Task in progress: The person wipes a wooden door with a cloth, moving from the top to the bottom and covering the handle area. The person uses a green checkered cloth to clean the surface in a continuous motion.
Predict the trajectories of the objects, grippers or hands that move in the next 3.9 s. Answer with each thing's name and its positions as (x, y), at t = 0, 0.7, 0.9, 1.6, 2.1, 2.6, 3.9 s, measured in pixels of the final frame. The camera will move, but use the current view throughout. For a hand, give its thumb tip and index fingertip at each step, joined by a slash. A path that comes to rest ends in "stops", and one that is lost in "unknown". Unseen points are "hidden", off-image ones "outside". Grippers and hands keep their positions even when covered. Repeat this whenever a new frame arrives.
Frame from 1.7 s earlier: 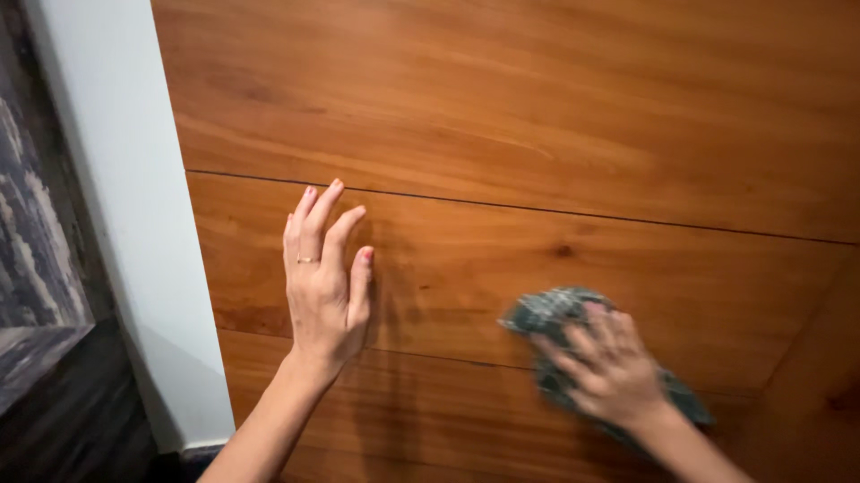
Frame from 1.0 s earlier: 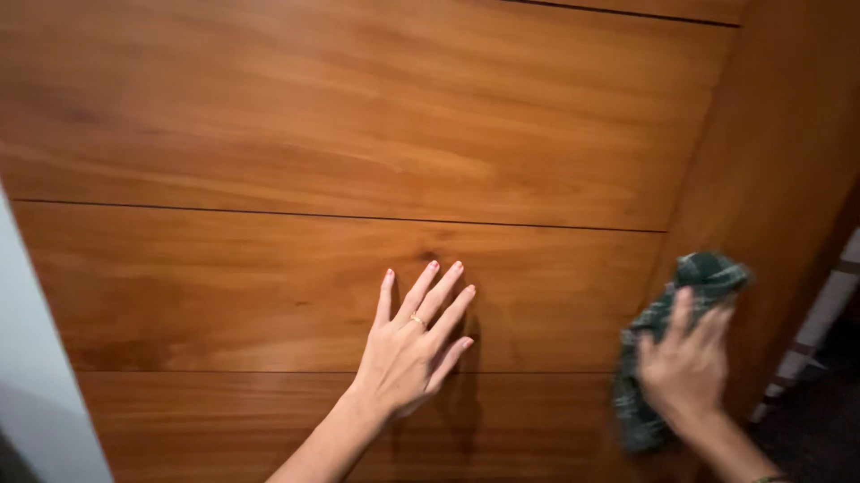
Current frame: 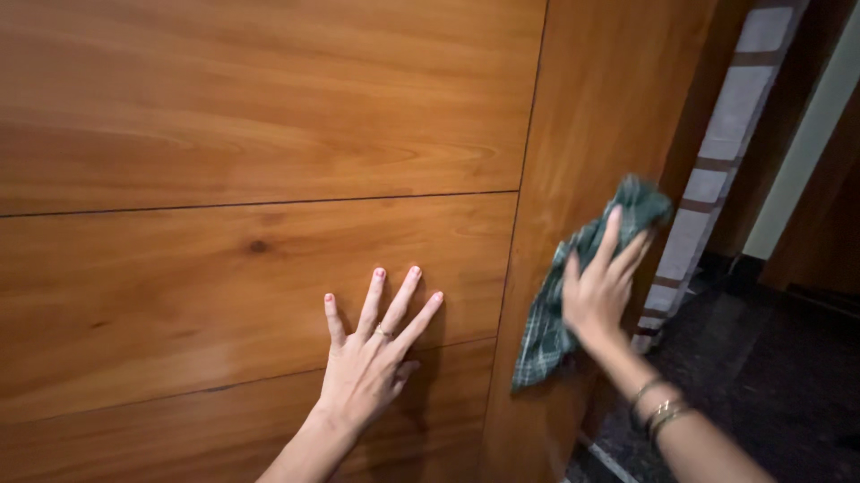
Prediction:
green checkered cloth: (585, 271) (554, 353) (440, 373) (311, 456) (313, 448) outside outside
left hand: (408, 369)/(441, 293) (407, 394)/(439, 312) (391, 411)/(417, 329) outside/(154, 412) outside outside outside
right hand: (567, 265)/(616, 223) (520, 361)/(560, 315) (429, 404)/(427, 363) (308, 475)/(279, 469) (314, 473)/(254, 473) outside outside

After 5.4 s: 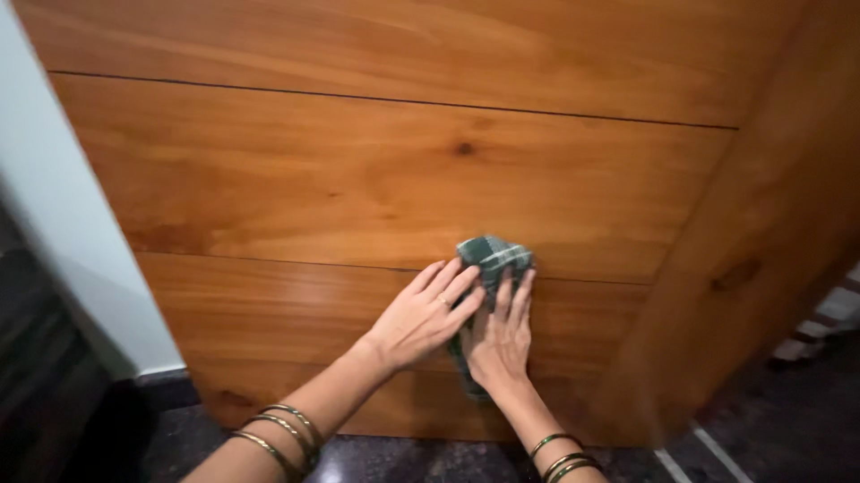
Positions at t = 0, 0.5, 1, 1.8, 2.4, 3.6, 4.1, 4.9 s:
green checkered cloth: (489, 293) (666, 294) (690, 338) (624, 381) (597, 366) (403, 332) (356, 304) (225, 362)
left hand: (454, 316)/(478, 285) (490, 325)/(553, 281) (498, 317)/(557, 277) (492, 316)/(558, 283) (371, 345)/(414, 291) (214, 339)/(224, 276) (141, 359)/(67, 303) (92, 353)/(119, 320)
right hand: (469, 309)/(494, 268) (685, 263)/(756, 254) (732, 312)/(791, 310) (655, 359)/(706, 361) (618, 398)/(595, 380) (402, 348)/(375, 327) (357, 322)/(331, 290) (192, 372)/(161, 364)

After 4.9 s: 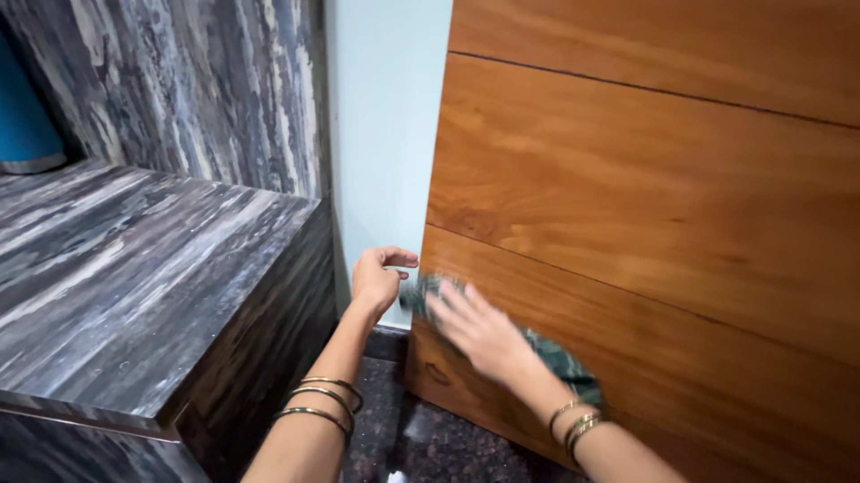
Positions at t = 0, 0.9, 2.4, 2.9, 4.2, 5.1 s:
green checkered cloth: (500, 338) (464, 394) (750, 475) outside outside outside
left hand: (389, 278)/(413, 259) (358, 333)/(370, 328) (441, 387)/(463, 384) (631, 437)/(646, 442) (799, 452)/outside (628, 417)/(707, 420)
right hand: (468, 334)/(443, 314) (426, 404)/(409, 384) outside/(725, 479) outside outside outside

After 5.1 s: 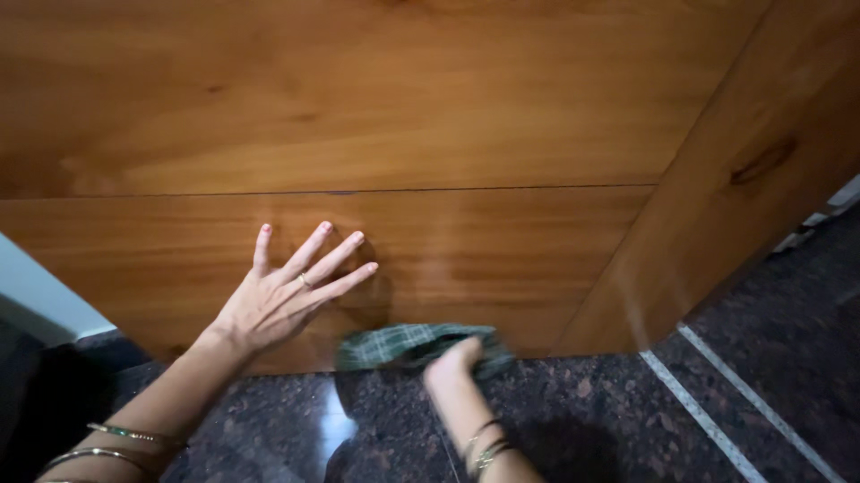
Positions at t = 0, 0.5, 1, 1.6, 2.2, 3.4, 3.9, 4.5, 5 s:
green checkered cloth: (423, 347) (455, 317) (536, 333) (255, 364) (474, 295) (322, 343) (605, 323) (855, 176) outside
left hand: (319, 296)/(372, 265) (158, 287)/(185, 237) (18, 251)/outside outside (45, 316)/(36, 282) (60, 368)/(76, 337) (295, 300)/(314, 269) (651, 139)/(641, 126) unknown
right hand: (509, 318)/(514, 332) (426, 333)/(438, 300) (508, 349)/(468, 336) (212, 382)/(180, 367) (447, 308)/(482, 272) (298, 366)/(277, 352) (588, 347)/(584, 333) outside unknown

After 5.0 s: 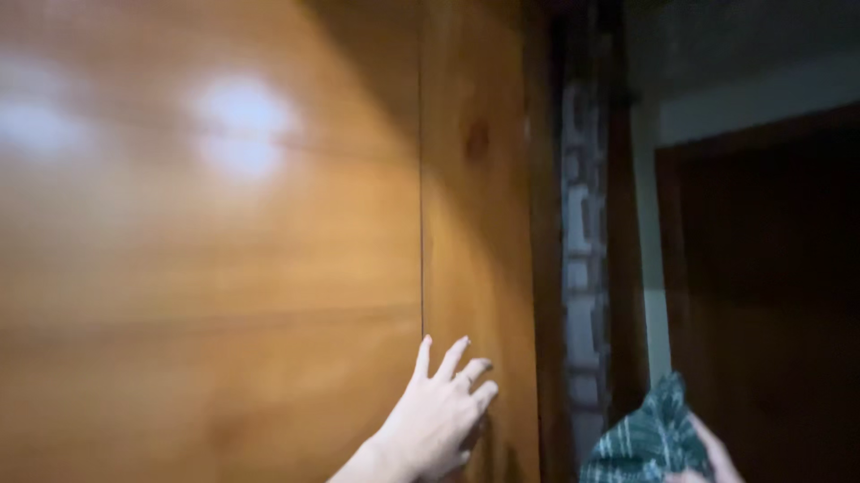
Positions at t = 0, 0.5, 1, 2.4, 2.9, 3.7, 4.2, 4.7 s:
green checkered cloth: (652, 440) (529, 228) (478, 136) (488, 279) (486, 240) (503, 468) outside outside
left hand: (461, 451)/(483, 390) (435, 201)/(446, 159) (464, 186)/(453, 104) (470, 352)/(441, 269) outside/(433, 378) outside/(437, 449) outside outside
right hand: (658, 432)/(678, 392) (524, 201)/(543, 175) (460, 80)/(472, 50) (478, 300)/(471, 271) (482, 250)/(473, 222) (508, 453)/(479, 405) outside outside

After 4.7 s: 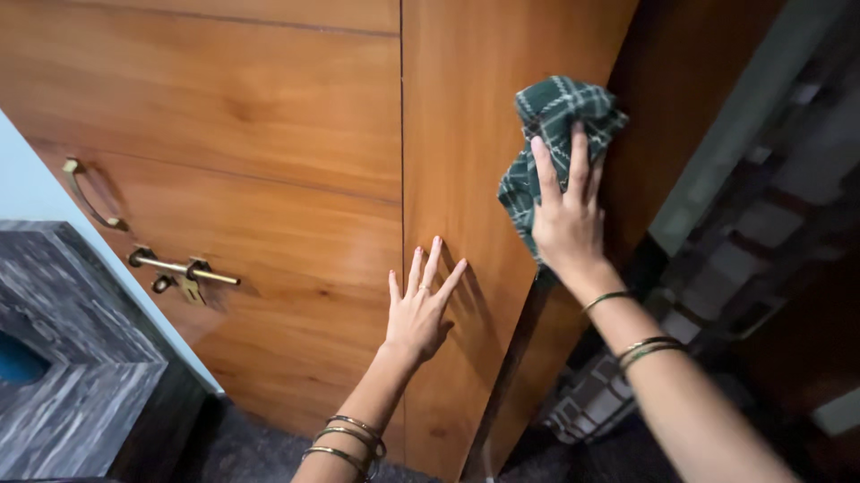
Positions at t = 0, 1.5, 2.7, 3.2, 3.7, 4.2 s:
green checkered cloth: (558, 158) (729, 353) hidden hidden hidden hidden
left hand: (446, 325)/(465, 260) (756, 255)/(727, 243) unknown
right hand: (545, 205)/(534, 158) outside/(792, 290) unknown

